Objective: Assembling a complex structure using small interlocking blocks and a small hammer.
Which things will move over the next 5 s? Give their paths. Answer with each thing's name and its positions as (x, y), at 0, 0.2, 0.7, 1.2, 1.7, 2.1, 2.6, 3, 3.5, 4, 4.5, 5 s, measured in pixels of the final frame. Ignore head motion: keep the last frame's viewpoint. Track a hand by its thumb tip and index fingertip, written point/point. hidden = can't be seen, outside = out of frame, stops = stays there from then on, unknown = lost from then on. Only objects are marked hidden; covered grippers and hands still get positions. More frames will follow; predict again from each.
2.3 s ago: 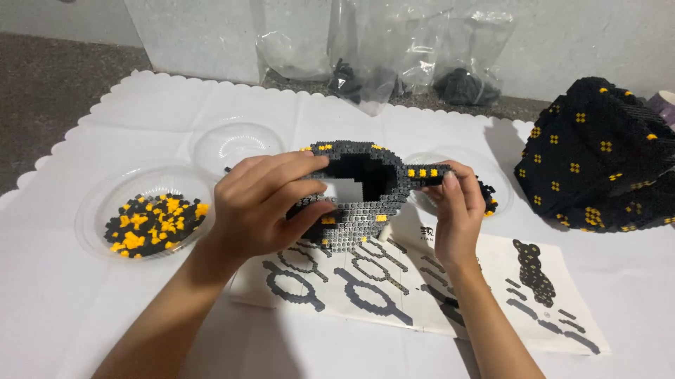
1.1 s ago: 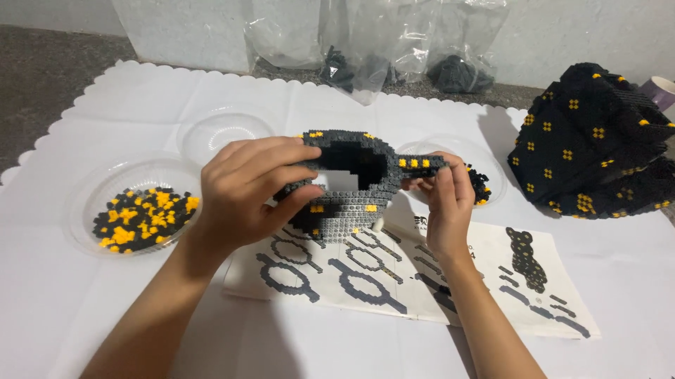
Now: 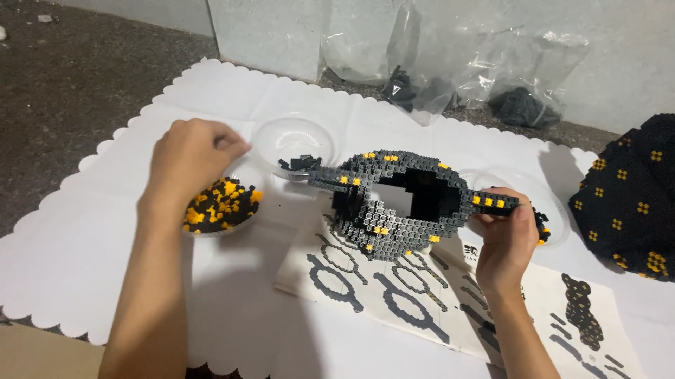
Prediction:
hollow black and yellow block structure with two side projections: (399, 205) (396, 206) (392, 207) (395, 208) (396, 210) (406, 211) (381, 209) (382, 210) (395, 207) stops
left hand: (239, 149)/(235, 147) (296, 164)/(336, 124) (347, 193)/(352, 171) (346, 193)/(351, 172) (348, 193)/(354, 174) (363, 205)/(364, 184) (380, 218)/(380, 180) (374, 220)/(369, 191) (368, 240)/(366, 214) (368, 238)/(366, 211) stops
right hand: (527, 208)/(490, 187) (548, 217)/(487, 184) (474, 225)/(487, 241) (467, 252)/(475, 236) (480, 234)/(482, 226) (536, 189)/(568, 155) (392, 187)/(410, 132) (399, 207)/(402, 173) (375, 261)/(388, 190) (374, 261)/(383, 213) (375, 260)/(387, 232) (374, 259)/(385, 233)

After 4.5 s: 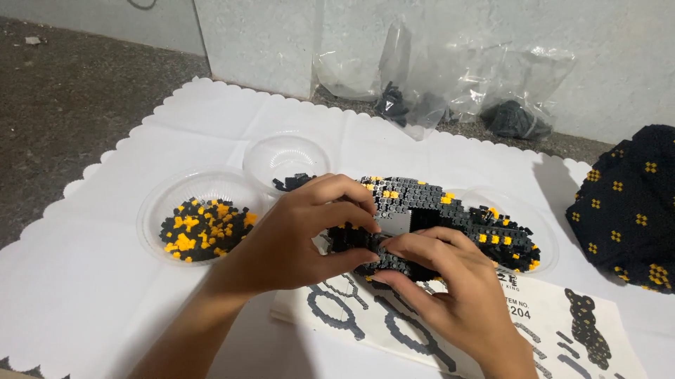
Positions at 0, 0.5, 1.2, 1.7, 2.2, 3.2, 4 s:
left hand: (369, 259)/(372, 233) (369, 258)/(370, 236) (371, 259)/(376, 240) (316, 292)/(323, 288) (336, 280)/(367, 274) (366, 255)/(380, 234) (361, 253)/(369, 244)
right hand: (379, 283)/(391, 253) (379, 282)/(388, 255) (380, 281)/(394, 252) (379, 272)/(397, 228) (380, 271)/(391, 224) (378, 268)/(407, 206) (375, 271)/(405, 229)

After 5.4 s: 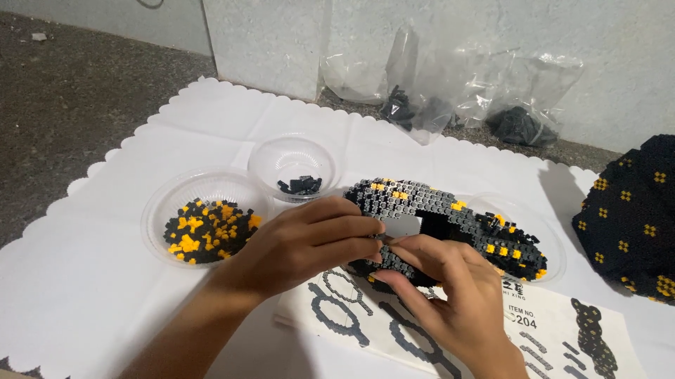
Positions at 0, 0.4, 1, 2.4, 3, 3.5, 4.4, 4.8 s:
hollow black and yellow block structure with two side projections: (408, 230) (409, 229) (409, 230) (417, 241) (417, 239) (415, 239) (410, 240) (409, 241)
small white plastic hammer: hidden hidden hidden hidden (500, 326) (499, 264) (453, 285) (426, 269)
left hand: (366, 258)/(374, 252) (365, 259)/(373, 254) (366, 260)/(371, 256) (380, 266)/(390, 231) (379, 263)/(388, 228) (380, 263)/(390, 228) (376, 262)/(385, 227) (375, 265)/(386, 226)
right hand: (380, 278)/(406, 241) (380, 279)/(405, 241) (378, 278)/(404, 241) (510, 322)/(529, 289) (547, 371)/(540, 355) (521, 308)/(516, 268) (492, 320)/(484, 293) (475, 320)/(464, 286)

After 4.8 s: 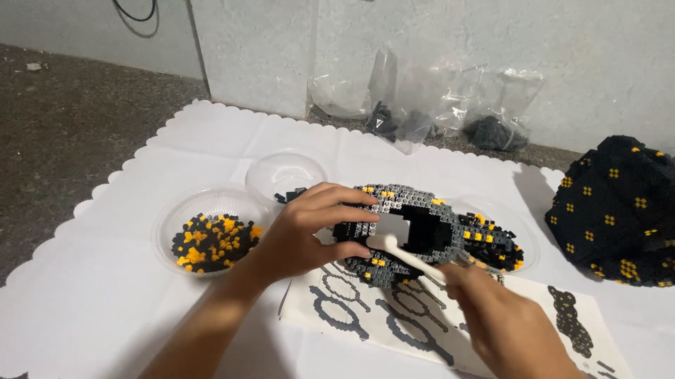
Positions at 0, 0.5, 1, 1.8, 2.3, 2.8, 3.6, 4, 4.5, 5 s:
hollow black and yellow block structure with two side projections: (397, 235) (383, 216) (375, 208) stops
small white plastic hammer: (415, 262) (452, 249) (456, 192) (412, 190) (394, 175) (390, 183) (388, 189) (386, 190) (421, 190) (440, 259)
left hand: (368, 258)/(375, 222) (380, 238)/(354, 191) (357, 219)/(345, 181) (357, 217)/(344, 182) (355, 220)/(343, 181) (357, 221)/(335, 172) (356, 219)/(337, 170) (356, 218)/(338, 170) (360, 223)/(339, 173) (351, 206)/(344, 173)
right hand: (460, 304)/(448, 274) (480, 290)/(462, 275) (478, 237)/(469, 219) (455, 227)/(446, 203) (441, 208)/(431, 181) (445, 223)/(420, 182) (442, 231)/(415, 192) (448, 226)/(416, 189) (465, 237)/(450, 190) (467, 274)/(456, 260)

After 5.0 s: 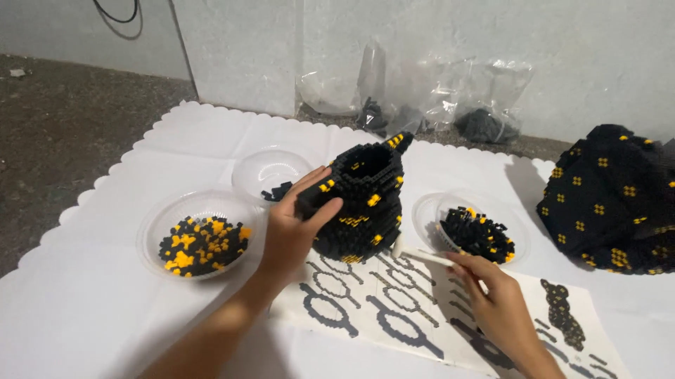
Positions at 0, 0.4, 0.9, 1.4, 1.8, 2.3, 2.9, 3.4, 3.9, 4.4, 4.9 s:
hollow black and yellow block structure with two side projections: (359, 205) (354, 217) (367, 233) (364, 244) (364, 248) stops
small white plastic hammer: (430, 258) (413, 278) hidden hidden hidden hidden hidden hidden hidden hidden hidden
left hand: (337, 207)/(330, 174) (315, 197)/(320, 175) (324, 212)/(329, 186) (326, 216)/(333, 190) (324, 216)/(333, 192) (331, 209)/(334, 190) (329, 209)/(333, 188) (329, 207)/(334, 188) (331, 208)/(334, 189) (349, 230)/(348, 207) (350, 230)/(345, 207)
right hand: (458, 271)/(447, 258) (449, 287)/(437, 263) (393, 298)/(404, 246) (378, 254)/(376, 189) (360, 216)/(350, 190) (336, 220)/(353, 190) (346, 212)/(362, 187) (351, 214)/(357, 197) (354, 212)/(355, 201) (353, 213)/(352, 204) (355, 210)/(357, 195)

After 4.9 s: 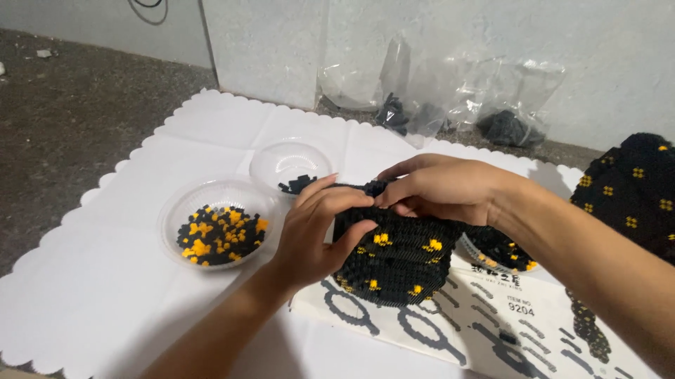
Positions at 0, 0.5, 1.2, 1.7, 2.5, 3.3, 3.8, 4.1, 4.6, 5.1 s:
small white plastic hammer: hidden hidden (434, 346) (356, 175) (349, 196) (352, 215) (309, 237) (289, 247) stops
left hand: (373, 223)/(370, 199) (469, 285)/(470, 259) (418, 371)/(424, 366) (335, 227)/(350, 218) (329, 242)/(347, 239) (324, 266)/(343, 264) (279, 274)/(283, 273) (317, 293)/(300, 259) (393, 230)/(380, 191) (387, 226)/(376, 192)
right hand: (379, 203)/(378, 188) (390, 195)/(365, 187) (392, 192)/(374, 186) (393, 213)/(371, 187) (392, 215)/(365, 194) (389, 215)/(373, 188) (389, 201)/(382, 186) (386, 199)/(390, 203) stops

